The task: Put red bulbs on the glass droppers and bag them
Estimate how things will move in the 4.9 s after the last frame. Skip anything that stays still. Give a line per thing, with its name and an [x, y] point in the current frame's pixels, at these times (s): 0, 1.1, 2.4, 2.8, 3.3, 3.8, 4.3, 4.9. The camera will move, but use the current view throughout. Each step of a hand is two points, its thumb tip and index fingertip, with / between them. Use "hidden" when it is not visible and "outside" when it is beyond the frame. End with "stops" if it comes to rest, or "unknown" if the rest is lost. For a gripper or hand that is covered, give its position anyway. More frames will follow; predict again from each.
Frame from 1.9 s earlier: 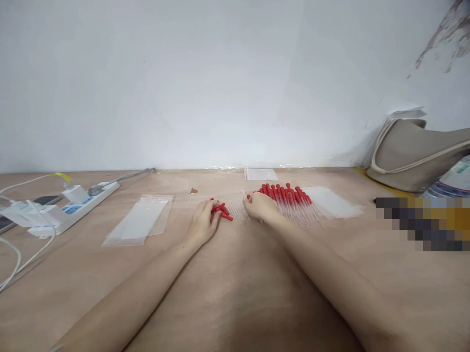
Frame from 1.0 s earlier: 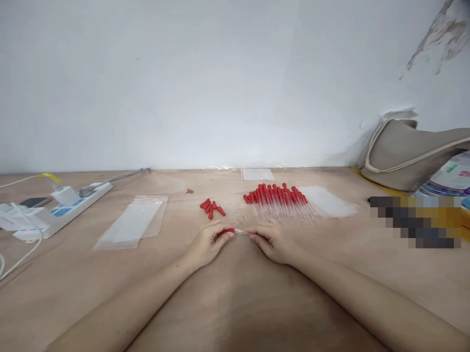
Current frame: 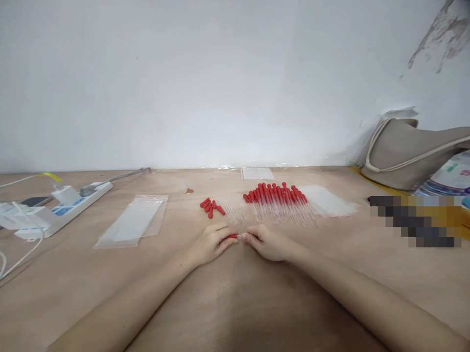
red rubber bulb: [232, 237] [242, 195] [242, 195] [242, 195] [242, 195] hidden hidden hidden
red rubber bulb: hidden [217, 221] [224, 226] [226, 231] [225, 234] [242, 191] stops
clear glass dropper tube: hidden hidden [238, 226] [239, 230] [237, 233] [250, 202] hidden hidden
left hand: [236, 239]/[238, 235] [219, 223]/[223, 220] [227, 228]/[227, 226] [230, 234]/[231, 234] [231, 236]/[230, 234] [215, 219]/[212, 212] [214, 214]/[211, 212] [210, 212]/[214, 207]
right hand: [245, 236]/[248, 247] [239, 207]/[243, 208] [248, 230]/[243, 228] [249, 229]/[242, 229] [241, 231]/[243, 240] [251, 200]/[253, 206] [247, 199]/[250, 198] [240, 206]/[241, 207]

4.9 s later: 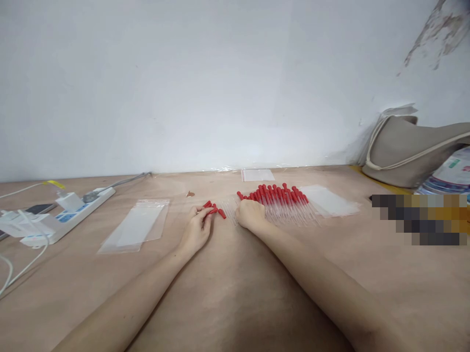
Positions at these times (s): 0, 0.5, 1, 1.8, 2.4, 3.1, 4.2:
red rubber bulb: [212, 211] [227, 223] [229, 228] [231, 238] [236, 221] [246, 196] hidden
clear glass dropper tube: hidden [245, 222] [243, 229] [243, 237] [248, 228] hidden hidden
red rubber bulb: hidden [222, 213] [222, 213] [222, 213] [221, 216] [220, 219] [236, 230]
left hand: [211, 215]/[215, 209] [230, 226]/[232, 222] [232, 230]/[234, 228] [237, 239]/[238, 240] [227, 227]/[228, 214] [220, 219]/[222, 218] [235, 233]/[240, 227]
right hand: [241, 209]/[243, 209] [257, 226]/[248, 222] [253, 232]/[246, 231] [249, 234]/[252, 242] [250, 227]/[256, 237] [241, 203]/[248, 205] [264, 225]/[258, 222]

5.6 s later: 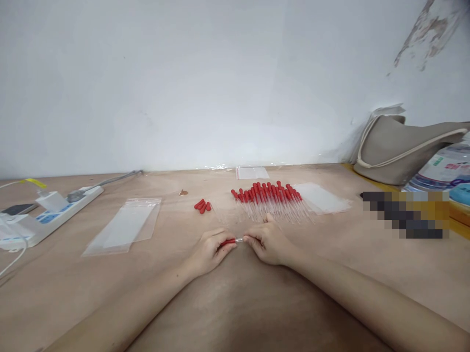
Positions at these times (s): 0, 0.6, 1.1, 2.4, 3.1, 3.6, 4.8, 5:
red rubber bulb: [229, 242] [232, 240] [245, 190] hidden hidden hidden hidden hidden
clear glass dropper tube: [241, 240] [240, 240] [252, 202] hidden hidden hidden hidden hidden
red rubber bulb: [199, 204] [199, 204] [200, 206] [203, 206] [223, 224] [224, 225] [226, 241] [227, 240]
clear glass dropper tube: hidden hidden hidden hidden [241, 225] [238, 227] [239, 239] [239, 240]
left hand: [235, 243]/[237, 244] [233, 242]/[239, 238] [208, 214]/[205, 202] [203, 209]/[209, 209] [225, 227]/[228, 220] [227, 229]/[230, 224] [232, 244]/[234, 242] [232, 242]/[234, 241]
right hand: [247, 238]/[249, 245] [243, 234]/[246, 249] [252, 200]/[254, 210] [237, 203]/[241, 205] [250, 228]/[244, 228] [248, 232]/[243, 234] [246, 239]/[245, 247] [243, 237]/[242, 249]

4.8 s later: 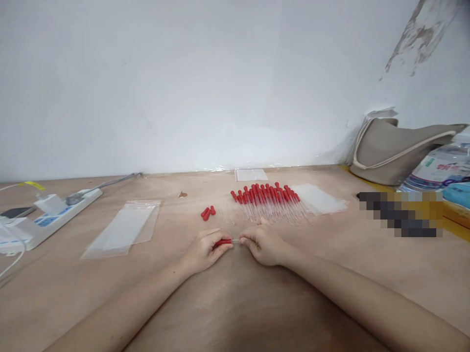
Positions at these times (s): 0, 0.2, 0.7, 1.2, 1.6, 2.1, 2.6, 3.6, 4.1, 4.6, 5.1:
red rubber bulb: [225, 242] [226, 241] [245, 185] hidden hidden hidden hidden hidden hidden hidden hidden
clear glass dropper tube: [237, 241] [238, 241] [254, 199] hidden hidden hidden hidden hidden hidden hidden hidden
red rubber bulb: [205, 212] [205, 212] [204, 213] [204, 211] [204, 209] [203, 207] [215, 223] [218, 227] [219, 234] stops
clear glass dropper tube: hidden hidden hidden hidden hidden hidden [237, 218] [232, 227] [233, 232] [233, 229] [231, 233]
left hand: [231, 245]/[233, 244] [231, 243]/[233, 242] [212, 218]/[211, 209] [210, 218]/[214, 211] [207, 213]/[209, 212] [200, 210]/[204, 203] [216, 224]/[218, 221] [222, 227]/[225, 225] [227, 237]/[229, 231] [223, 234]/[225, 230] [225, 237]/[227, 234]
right hand: [244, 240]/[244, 249] [242, 238]/[241, 250] [251, 198]/[253, 209] [242, 198]/[248, 203] [228, 210]/[234, 213] [238, 199]/[241, 199] [246, 222]/[240, 220] [241, 230]/[235, 229] [239, 230]/[238, 235] [239, 232]/[239, 232] [236, 231]/[242, 238]

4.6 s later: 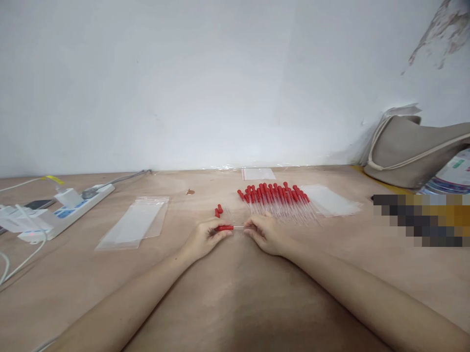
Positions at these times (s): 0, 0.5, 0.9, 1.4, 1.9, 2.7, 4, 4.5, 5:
red rubber bulb: [226, 228] [225, 231] [226, 231] [225, 223] [248, 186] hidden hidden hidden hidden
clear glass dropper tube: [240, 228] [238, 231] [238, 231] [239, 225] [254, 200] hidden hidden hidden hidden
red rubber bulb: [217, 213] [217, 213] [217, 213] [217, 214] [216, 214] [216, 213] [209, 209] [224, 221] [226, 223]
clear glass dropper tube: hidden hidden hidden hidden hidden hidden hidden [247, 208] [242, 223]
left hand: [230, 232]/[232, 228] [232, 235]/[234, 232] [232, 235]/[234, 232] [222, 224]/[221, 209] [218, 217]/[222, 211] [218, 217]/[221, 212] [214, 210]/[208, 213] [225, 223]/[230, 220] [229, 227]/[232, 223]
right hand: [247, 231]/[246, 231] [244, 230]/[249, 237] [241, 227]/[249, 240] [241, 222]/[243, 237] [250, 199]/[254, 206] [245, 203]/[249, 202] [233, 209]/[237, 210] [254, 211]/[250, 210] [256, 227]/[248, 226]

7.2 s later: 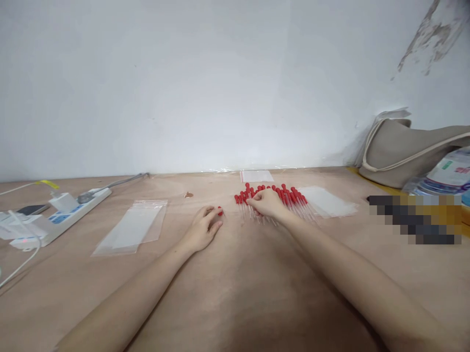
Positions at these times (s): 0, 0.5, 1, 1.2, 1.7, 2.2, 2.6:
red rubber bulb: [220, 211] [220, 208] [216, 213] [218, 211] [217, 211] [225, 222] [229, 222]
clear glass dropper tube: hidden hidden hidden hidden [260, 212] [246, 223] [244, 224]
left hand: [220, 221]/[223, 210] [222, 222]/[225, 211] [218, 217]/[219, 216] [217, 219]/[217, 212] [219, 214]/[219, 212] [229, 225]/[222, 222] [231, 227]/[232, 220]
right hand: [249, 202]/[253, 211] [238, 204]/[243, 205] [220, 213]/[224, 202] [230, 213]/[231, 205] [266, 216]/[258, 211] [255, 226]/[246, 223] [252, 228]/[243, 225]

